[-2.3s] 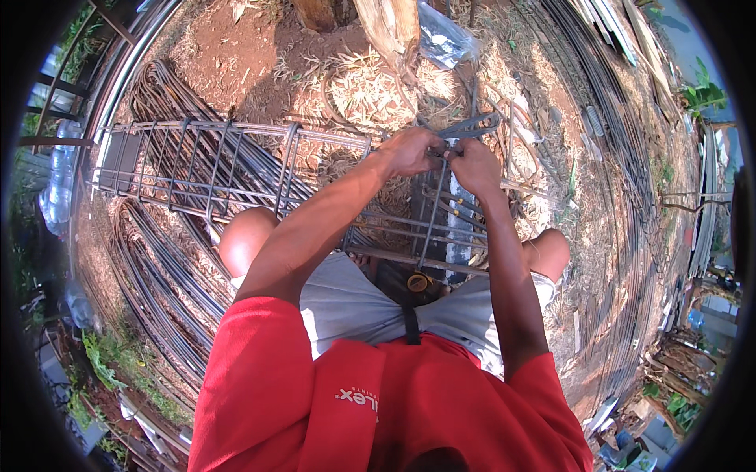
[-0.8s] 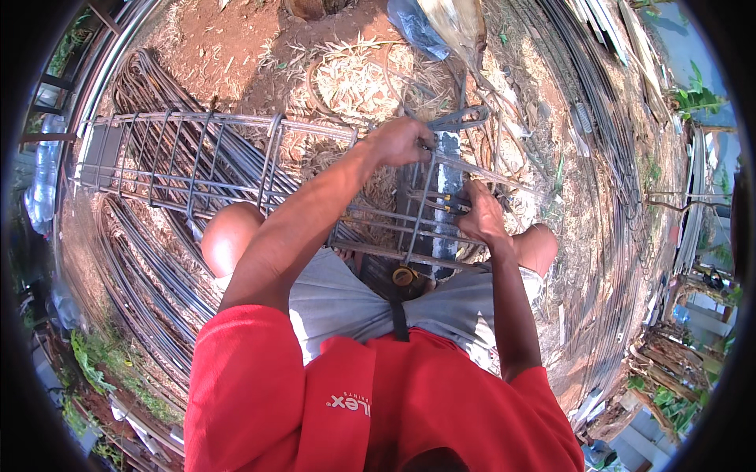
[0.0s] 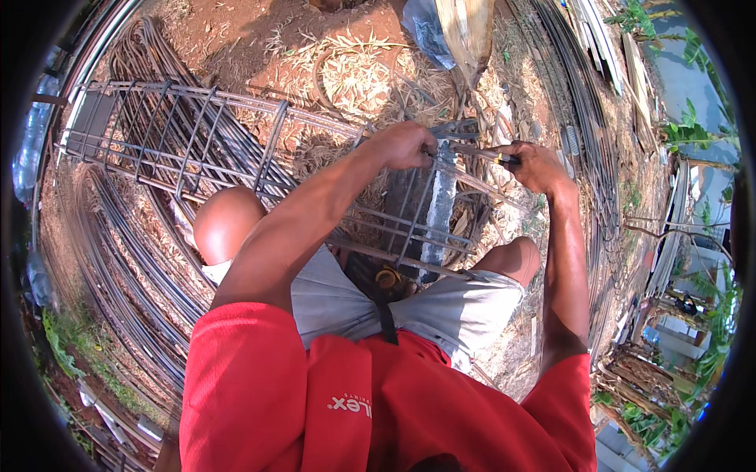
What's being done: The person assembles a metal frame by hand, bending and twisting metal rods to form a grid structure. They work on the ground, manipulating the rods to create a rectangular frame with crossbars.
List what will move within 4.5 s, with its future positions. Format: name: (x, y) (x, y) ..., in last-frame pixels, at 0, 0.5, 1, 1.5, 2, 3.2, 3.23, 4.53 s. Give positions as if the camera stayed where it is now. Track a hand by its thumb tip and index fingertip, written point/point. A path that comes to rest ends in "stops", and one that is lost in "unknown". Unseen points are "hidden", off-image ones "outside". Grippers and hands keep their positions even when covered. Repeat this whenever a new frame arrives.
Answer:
black pliers with yellow marks: (494, 155) (480, 149) (481, 143) (476, 144) (480, 172) (496, 152) (494, 140) (478, 120)
left hand: (425, 163)/(429, 151) (426, 164)/(429, 152) (430, 166)/(432, 152) (426, 166)/(427, 153) (426, 165)/(431, 151) (482, 171)/(481, 150) (482, 165)/(479, 148) (481, 127)/(468, 112)
right hand: (516, 166)/(498, 152) (510, 149)/(487, 140) (506, 144)/(490, 137) (502, 150)/(500, 142) (494, 194)/(499, 175) (506, 172)/(509, 152) (506, 176)/(509, 159) (508, 79)/(511, 87)

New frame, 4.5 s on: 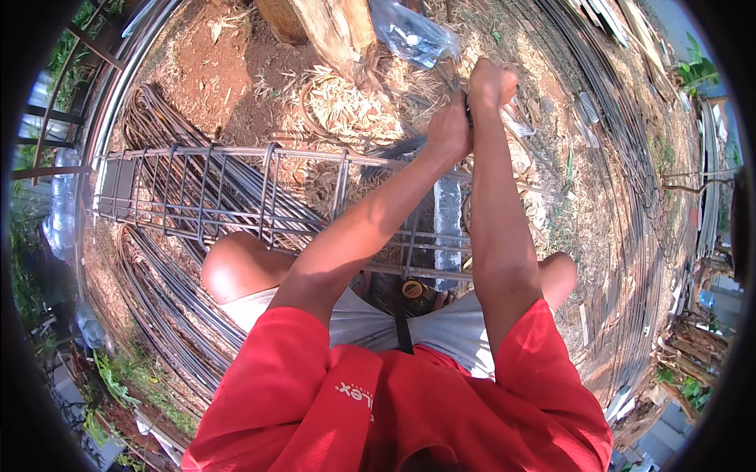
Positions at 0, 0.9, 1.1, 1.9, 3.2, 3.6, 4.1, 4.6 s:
black pliers with yellow marks: (468, 112) (507, 127) (534, 204) (513, 222) (486, 239) (457, 222) (446, 226) (446, 226)
thin metal tie wire: hidden hidden (487, 208) (498, 219) (444, 122) (447, 121) (448, 135) (480, 201)
left hand: (470, 119)/(455, 107) (495, 145)/(491, 130) (503, 219)/(496, 195) (497, 219)/(483, 224) (444, 109)/(438, 143) (447, 110)/(441, 142) (448, 126)/(436, 156) (477, 205)/(461, 212)
right hand: (485, 60)/(492, 68) (524, 66)/(517, 95) (582, 144)/(570, 174) (582, 176)/(571, 194) (477, 191)/(473, 207) (431, 224)/(453, 207) (450, 207)/(473, 196) (487, 209)/(480, 191)

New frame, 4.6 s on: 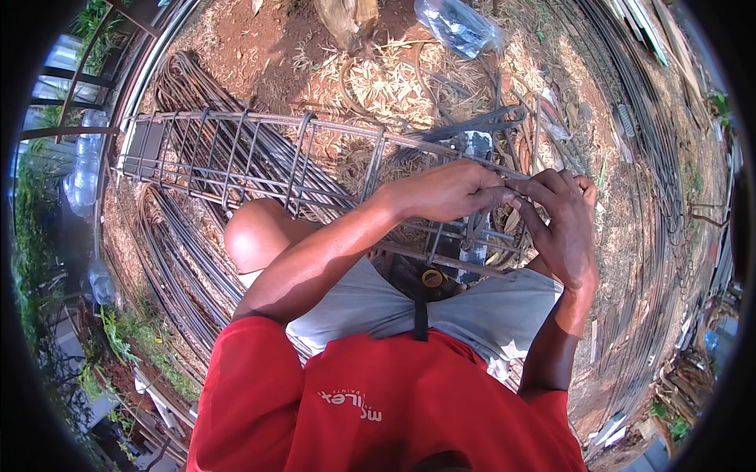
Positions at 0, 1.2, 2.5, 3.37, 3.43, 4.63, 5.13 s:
thin metal tie wire: (515, 194) (513, 167) (484, 116) (389, 125) (389, 126) (374, 128) (373, 135)
left hand: (511, 197)/(493, 203) (512, 151)/(497, 154) (488, 101)/(489, 94) (388, 124)/(375, 119) (390, 131)/(378, 126) (367, 127)/(365, 120) (370, 148)/(367, 151)
right hand: (521, 203)/(516, 183) (539, 188)/(529, 190) (474, 178)/(462, 166) (408, 198)/(403, 192) (412, 193)/(408, 186) (377, 136)/(377, 139) (379, 131)/(380, 148)

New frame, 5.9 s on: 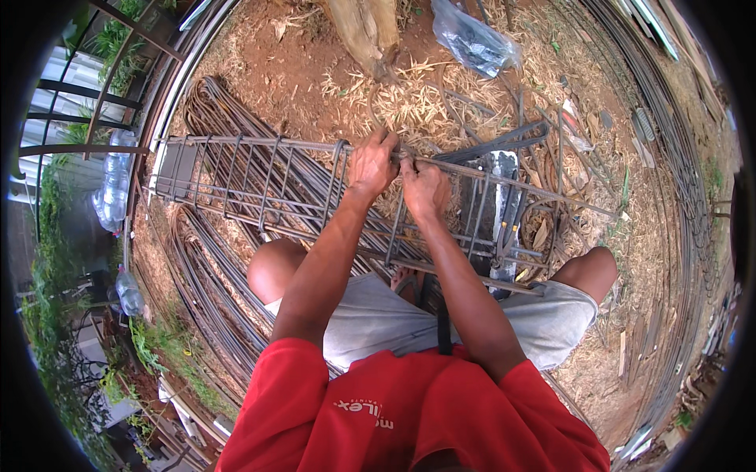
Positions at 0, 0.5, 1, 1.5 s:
thin metal tie wire: (400, 153) (407, 153) (417, 157) (418, 131)
left hand: (400, 155)/(392, 148) (405, 151)/(405, 145) (414, 146)/(412, 143) (416, 147)/(417, 143)
right hand: (406, 157)/(412, 170) (408, 158)/(414, 170) (412, 165)/(417, 173) (426, 123)/(417, 122)

